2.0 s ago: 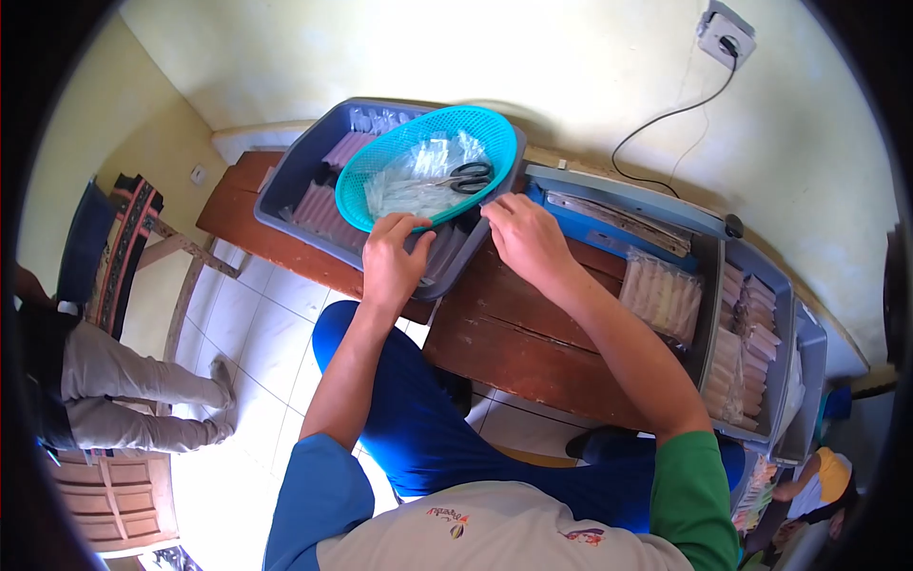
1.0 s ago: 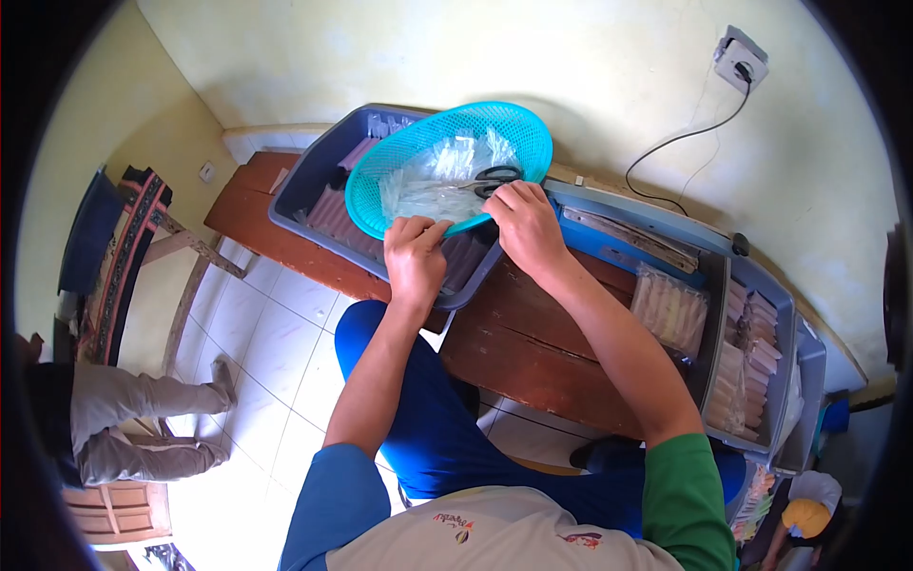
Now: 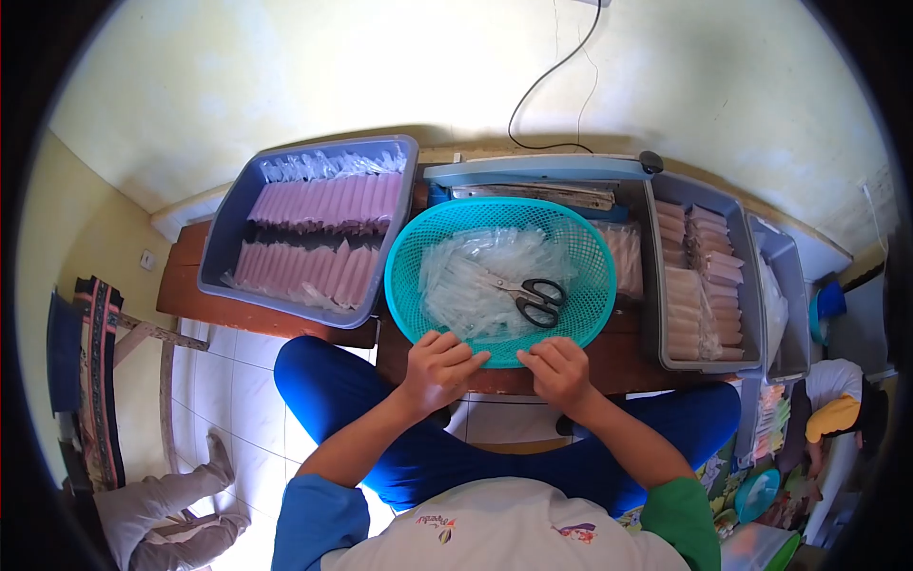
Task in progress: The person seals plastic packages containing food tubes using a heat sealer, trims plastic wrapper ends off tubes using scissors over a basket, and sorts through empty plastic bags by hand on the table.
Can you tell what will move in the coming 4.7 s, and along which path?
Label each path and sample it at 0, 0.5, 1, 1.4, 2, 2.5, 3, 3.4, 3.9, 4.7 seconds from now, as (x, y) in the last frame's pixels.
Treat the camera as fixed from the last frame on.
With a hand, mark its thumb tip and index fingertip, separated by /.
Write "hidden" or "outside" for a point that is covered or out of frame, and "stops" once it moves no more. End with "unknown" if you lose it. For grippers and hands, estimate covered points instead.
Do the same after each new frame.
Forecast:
teal oval mesh basket: (501, 281) (487, 327) (495, 318) stops
pink food tube in plastic wrapper: hidden hidden hidden hidden (360, 281) (369, 280) (370, 272) (341, 232) (376, 244) (464, 325)
left hand: (465, 370)/(485, 354) (451, 404)/(468, 393) (460, 390)/(474, 385) (468, 391)/(466, 377) (363, 281)/(360, 273) (358, 278)/(359, 272) (363, 276)/(359, 272) (344, 231)/(336, 231) (367, 252)/(351, 236) (491, 286)/(487, 286)
right hand: (534, 364)/(524, 354) (516, 408)/(506, 393) (518, 394)/(511, 383) (497, 379)/(497, 366) (387, 273)/(382, 267) (377, 249)/(379, 244) (373, 245)/(368, 241) (339, 221)/(341, 211) (424, 245)/(415, 222) (543, 308)/(545, 294)

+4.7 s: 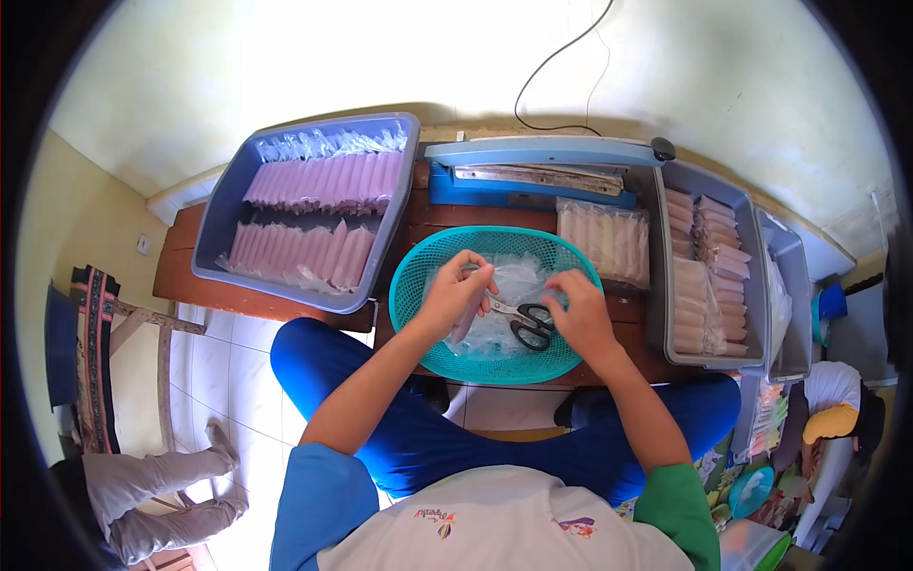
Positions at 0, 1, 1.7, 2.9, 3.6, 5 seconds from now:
black-handled scissors: (518, 315) (552, 317) (548, 331) (541, 323) (542, 324) (544, 330)
pink food tube in plastic wrapper: (465, 311) (467, 288) (478, 274) (488, 280) stops
left hand: (494, 271)/(490, 270) (480, 258)/(486, 254) (494, 270)/(488, 258) (500, 284)/(504, 269) stops
right hand: (548, 295)/(550, 281) (572, 354)/(557, 318) (542, 358)/(541, 336) (530, 338)/(528, 328) (533, 336)/(531, 332) (535, 344)/(534, 339)

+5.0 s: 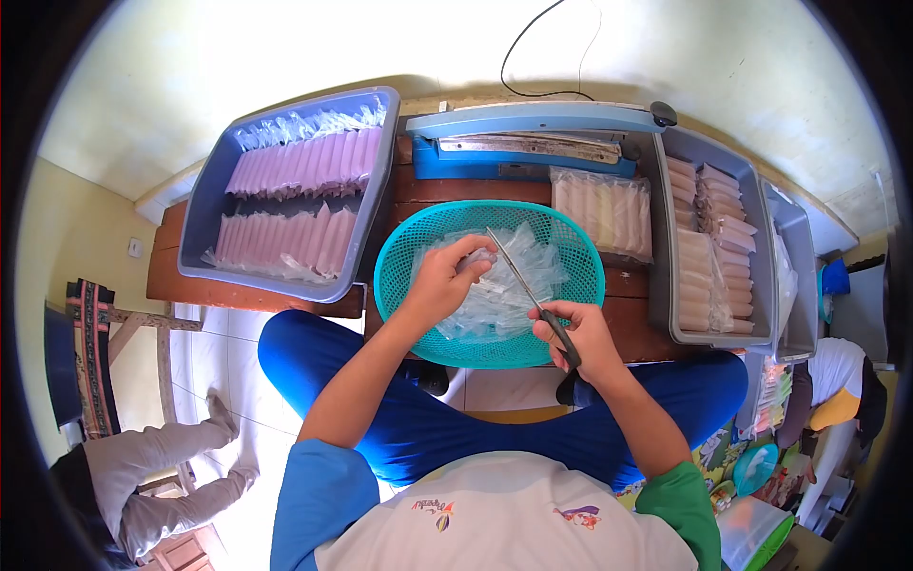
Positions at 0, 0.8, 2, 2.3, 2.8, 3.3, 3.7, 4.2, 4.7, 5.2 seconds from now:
black-handled scissors: (541, 310) (519, 294) (510, 296) stops
pink food tube in plastic wrapper: (475, 261) (457, 253) (473, 257) (453, 234) (343, 201) (344, 227) (351, 237) (352, 239) (353, 237) hidden
left hand: (491, 266)/(493, 253) (475, 259)/(461, 236) (449, 243)/(455, 226) (417, 247)/(408, 220) (339, 248)/(335, 223) (338, 261)/(333, 251) (335, 258)/(340, 249) (333, 254)/(341, 247) (337, 252)/(341, 247) (349, 226)/(343, 220)
right hand: (531, 327)/(530, 320) (540, 317)/(532, 292) (488, 284)/(491, 246) (475, 245)/(480, 216) (345, 181)/(343, 156) (344, 196)/(340, 193) (357, 202)/(353, 205) (361, 205)/(360, 206) (355, 210)/(357, 206) (390, 231)/(384, 221)

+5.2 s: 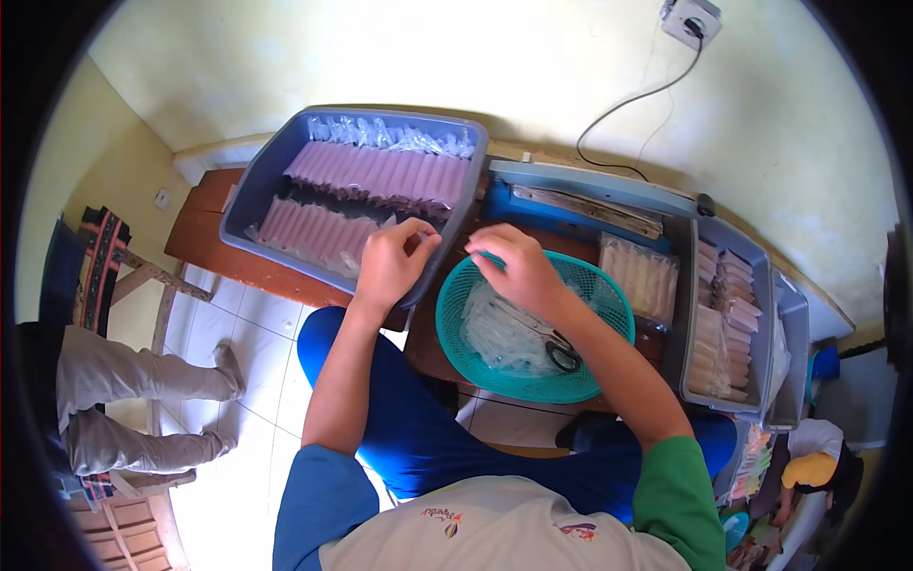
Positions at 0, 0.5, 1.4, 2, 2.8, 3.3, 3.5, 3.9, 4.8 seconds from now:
teal oval mesh basket: (535, 325) (535, 325) (547, 322) (446, 170) (394, 163) (395, 174) stops
left hand: (435, 243)/(429, 237) (505, 381)/(514, 357) (509, 402)/(533, 392) (436, 283)/(461, 259) (405, 213)/(416, 200) (421, 221)/(422, 208) (436, 216)/(429, 204) (568, 253)/(572, 240) (751, 338)/(754, 331)
right hand: (478, 259)/(476, 248) (566, 378)/(569, 363) (582, 408)/(577, 400) (532, 248)/(529, 247) (461, 175)/(452, 173) (465, 191)/(451, 176) (476, 205)/(463, 188) (607, 265)/(607, 253) (774, 356)/(778, 353)

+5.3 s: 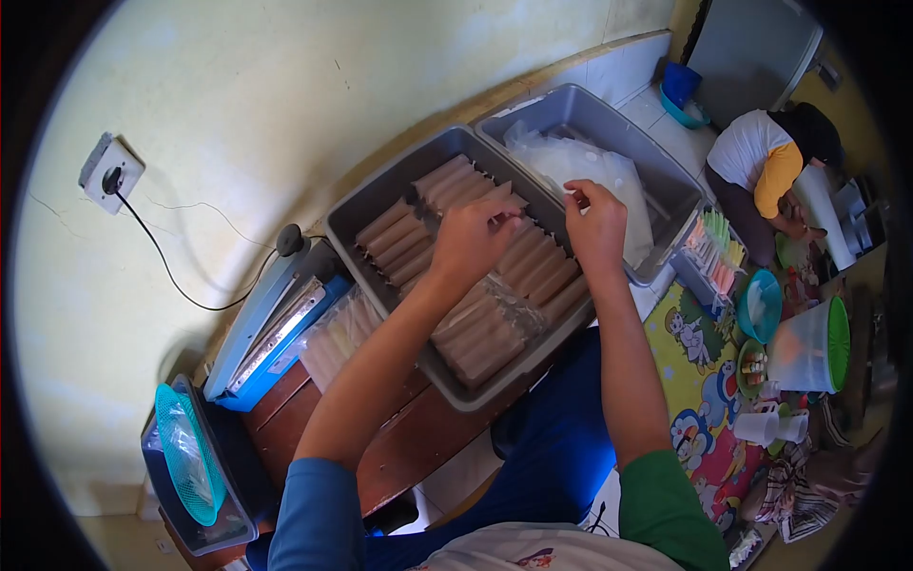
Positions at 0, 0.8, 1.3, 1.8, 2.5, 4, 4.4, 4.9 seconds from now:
crumpled clear plastic bags: (556, 160) (556, 160) (556, 160) (568, 162) (564, 147) (494, 156) (485, 158) (452, 149)
left hand: (515, 223)/(515, 209) (565, 178)/(568, 176) (562, 185)/(558, 193) (554, 175)/(554, 174) (565, 179)/(566, 144) (463, 163)/(466, 158) (458, 171)/(459, 168) (457, 175)/(459, 178)
right hand: (571, 198)/(570, 188) (601, 191)/(609, 176) (591, 209)/(620, 163) (591, 199)/(595, 190) (578, 167)/(572, 167) (547, 155)/(549, 150) (534, 145)/(535, 144) (519, 157)/(520, 157)

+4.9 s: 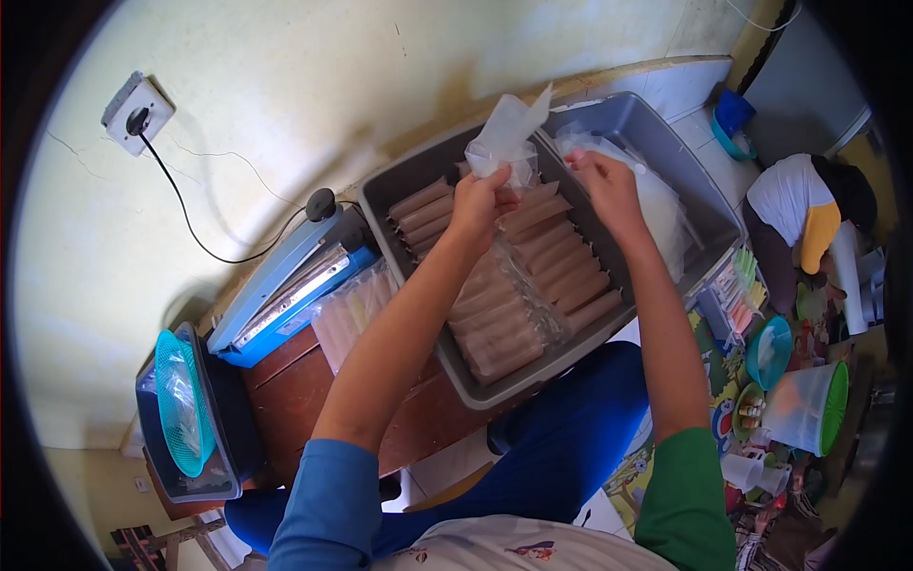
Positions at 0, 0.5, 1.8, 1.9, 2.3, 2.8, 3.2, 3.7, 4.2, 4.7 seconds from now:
crumpled clear plastic bags: (506, 138) (534, 125) (527, 116) (508, 116) (445, 169) (415, 204) (411, 194) (345, 215) (257, 249) (229, 409)
stack of flat clear plastic bags: (649, 204) (622, 186) (597, 145) (567, 137) (540, 189) (504, 218) (489, 232) (452, 240) (371, 278) (289, 400)
left hand: (507, 166)/(508, 169) (544, 150)/(540, 156) (536, 143)/(535, 149) (524, 140)/(529, 148) (484, 197)/(492, 203) (449, 231)/(448, 216) (433, 231)/(432, 214) (390, 242)/(385, 214) (317, 264)/(311, 237) (275, 409)/(268, 388)
right hand: (574, 161)/(575, 160) (611, 201)/(631, 175) (594, 113)/(594, 108) (566, 125)/(562, 118) (487, 223)/(484, 221) (487, 230)/(489, 207) (489, 226)/(509, 189) (505, 205)/(553, 185) (464, 248)/(462, 237) (354, 383)/(347, 343)

